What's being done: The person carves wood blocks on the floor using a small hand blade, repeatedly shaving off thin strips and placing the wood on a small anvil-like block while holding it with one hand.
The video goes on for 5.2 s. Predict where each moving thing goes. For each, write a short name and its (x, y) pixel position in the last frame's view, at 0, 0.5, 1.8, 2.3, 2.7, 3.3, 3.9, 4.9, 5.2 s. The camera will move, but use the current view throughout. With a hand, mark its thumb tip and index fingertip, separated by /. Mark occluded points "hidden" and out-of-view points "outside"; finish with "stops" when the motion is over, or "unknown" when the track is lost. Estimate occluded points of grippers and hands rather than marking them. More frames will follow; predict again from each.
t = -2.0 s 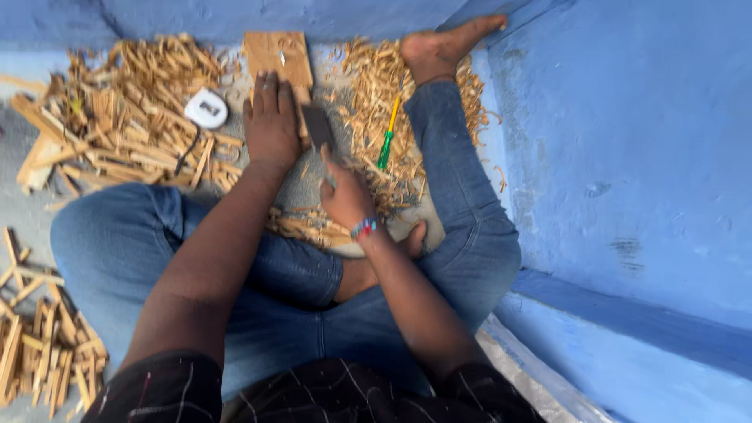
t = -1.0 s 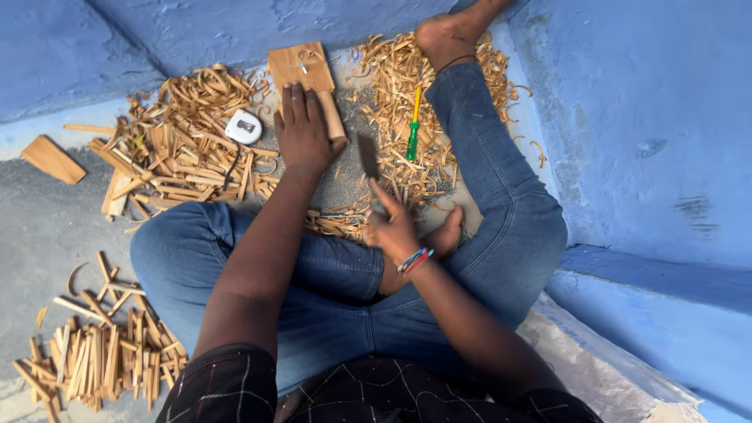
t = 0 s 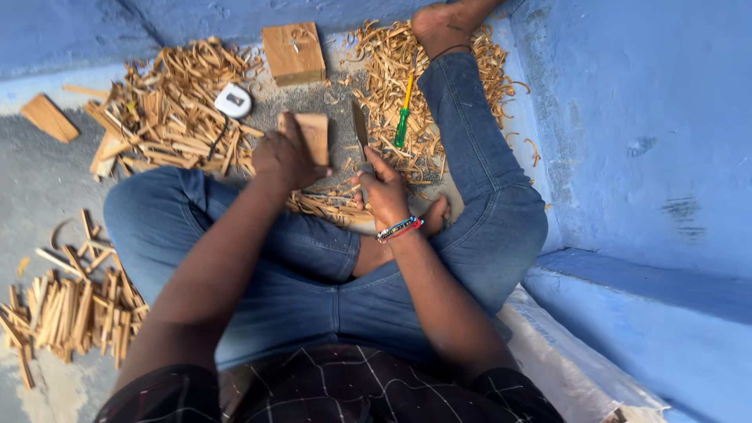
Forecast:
wide flat steel chisel: (362, 137) (359, 137) (329, 142) (324, 125) (319, 116) (318, 113) (320, 112) (315, 104) (314, 111)
small square wood block: (305, 139) (325, 121) (325, 93) stops
left hand: (328, 174)/(283, 112) (327, 148)/(308, 107) (323, 138)/(335, 144) (325, 130)/(337, 143) (323, 124)/(335, 139) (325, 123)/(339, 141) (327, 124)/(345, 147) (325, 131)/(345, 149) (326, 132)/(346, 151)
right hand: (360, 175)/(364, 147) (359, 175)/(364, 145) (333, 183)/(338, 153) (330, 172)/(329, 143) (325, 168)/(321, 138) (327, 165)/(325, 139) (328, 166)/(326, 141) (321, 168)/(323, 139) (319, 175)/(322, 143)

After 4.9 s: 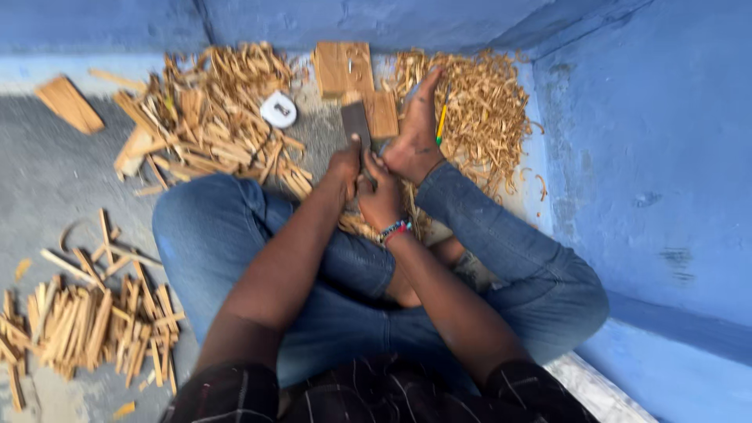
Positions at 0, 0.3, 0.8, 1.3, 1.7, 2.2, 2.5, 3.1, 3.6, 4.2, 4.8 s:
wide flat steel chisel: (358, 129) (358, 136) (360, 151) (364, 143) (359, 151) (358, 133) (357, 138) (353, 134) (358, 152) (359, 155) (361, 164)

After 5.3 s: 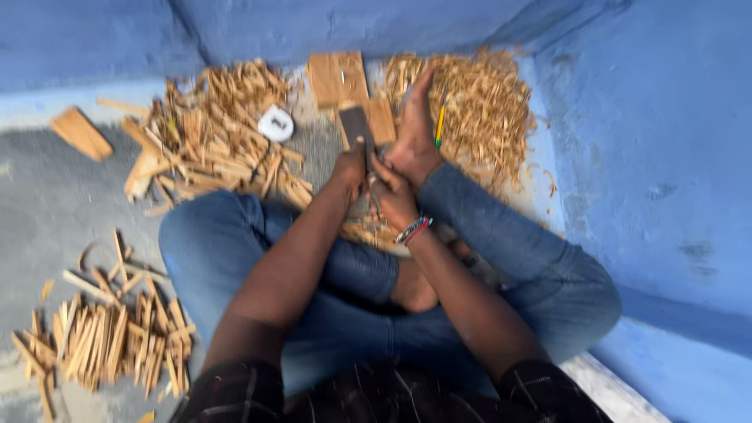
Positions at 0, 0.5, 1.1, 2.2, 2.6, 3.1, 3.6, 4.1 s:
wide flat steel chisel: (360, 133) (363, 154) (358, 149) (358, 152) (353, 153) (359, 159) (349, 135) (352, 148)
left hand: (362, 157)/(372, 180) (362, 146)/(371, 166) (358, 142)/(366, 165) (355, 146)/(373, 166) (350, 158)/(373, 182) (352, 158)/(371, 179) (350, 149)/(368, 168) (349, 146)/(366, 164)
right hand: (374, 200)/(373, 173) (375, 191)/(373, 167) (368, 183)/(366, 161) (366, 189)/(363, 164) (357, 204)/(361, 174) (359, 213)/(365, 170) (359, 197)/(361, 158) (355, 198)/(359, 155)

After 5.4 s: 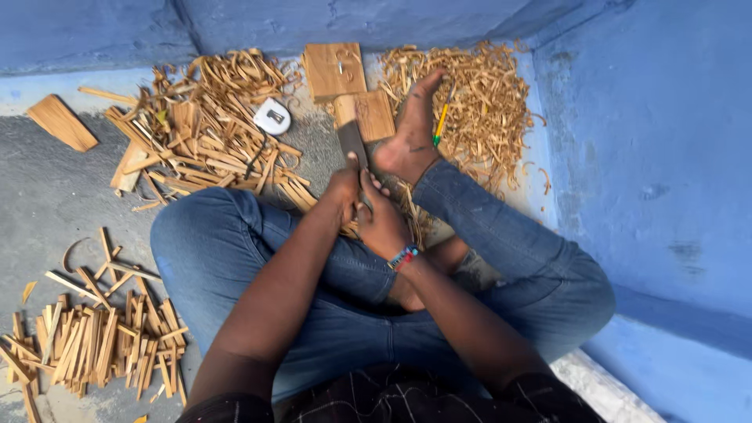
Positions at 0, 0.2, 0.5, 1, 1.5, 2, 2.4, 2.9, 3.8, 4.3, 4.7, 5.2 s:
wide flat steel chisel: (353, 147) (351, 130) (346, 127) (355, 159) (361, 116) (414, 119) (412, 120) (415, 123) (357, 163) (347, 156) (342, 142) (342, 157)
small square wood block: (365, 116) (365, 116) (365, 116) (365, 116) (365, 116) (363, 124) (371, 148) (355, 173) (353, 137) (353, 112) stops
left hand: (348, 142)/(368, 167) (350, 146)/(368, 173) (348, 145)/(368, 167) (353, 142)/(366, 168) (354, 128)/(359, 159) (349, 173)/(338, 129) (346, 158)/(372, 134) (350, 191)/(301, 133) (320, 151)/(298, 106) (346, 167)/(354, 186) (346, 163)/(353, 186) (345, 166)/(347, 192)
right hand: (360, 198)/(363, 161) (361, 196)/(364, 159) (358, 194)/(361, 158) (365, 193)/(363, 162) (371, 174)/(371, 150) (411, 152)/(415, 130) (412, 155)/(414, 131) (411, 155)/(416, 133) (363, 207)/(366, 178) (356, 196)/(354, 172) stops

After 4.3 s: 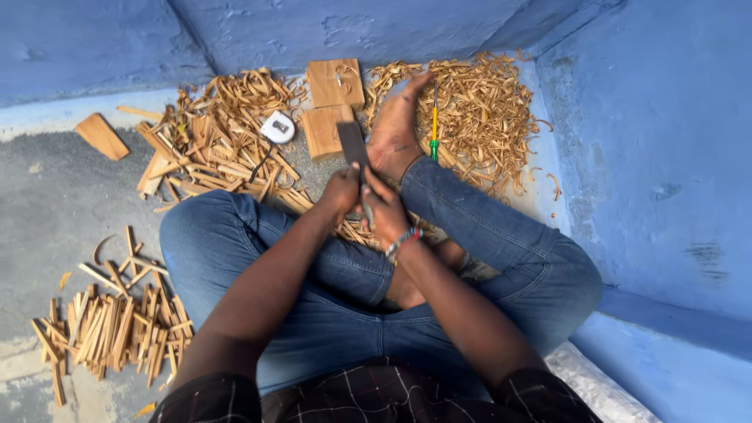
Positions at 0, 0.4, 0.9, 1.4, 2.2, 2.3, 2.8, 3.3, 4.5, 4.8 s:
wide flat steel chisel: (355, 154) (349, 140) (349, 155) (348, 150) (345, 139) (348, 129) (344, 137) (346, 131) (343, 122) (346, 125)
left hand: (355, 165)/(365, 183) (354, 161)/(362, 183) (354, 164)/(358, 189) (352, 161)/(352, 186) (350, 153)/(355, 178) (350, 152)/(354, 177) (346, 141)/(350, 169) (350, 153)/(358, 178) (349, 144)/(355, 170) (351, 146)/(353, 170)
right hand: (361, 192)/(361, 169) (362, 190)/(361, 165) (361, 192)/(360, 168) (359, 191)/(357, 167) (356, 183)/(355, 158) (355, 181)/(356, 157) (350, 171)/(350, 148) (356, 184)/(358, 158) (355, 176)/(354, 150) (356, 175)/(355, 151)

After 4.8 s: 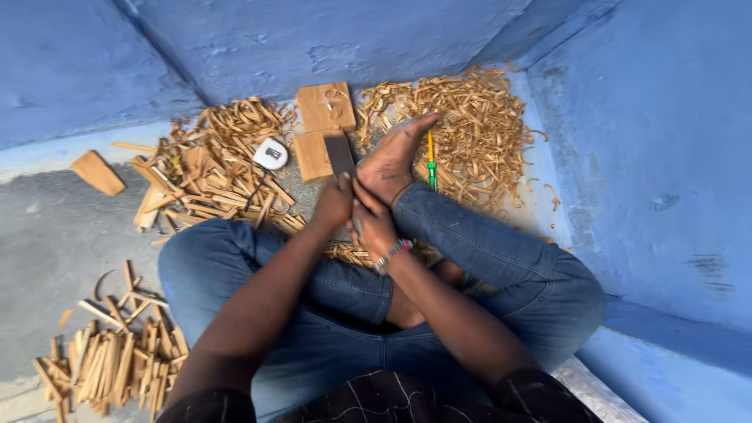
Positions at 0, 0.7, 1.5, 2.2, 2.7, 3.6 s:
wide flat steel chisel: (341, 162) (346, 183) (344, 161) (341, 163) (347, 170) (343, 175)
left hand: (347, 181)/(351, 204) (351, 182)/(349, 202) (349, 175)/(353, 196) (344, 170)/(354, 187) (348, 176)/(358, 195) (344, 198)/(340, 202)
right hand: (353, 210)/(351, 187) (355, 213)/(353, 190) (354, 206)/(353, 183) (364, 205)/(360, 189) (439, 181)/(436, 168) (708, 317)/(718, 282)

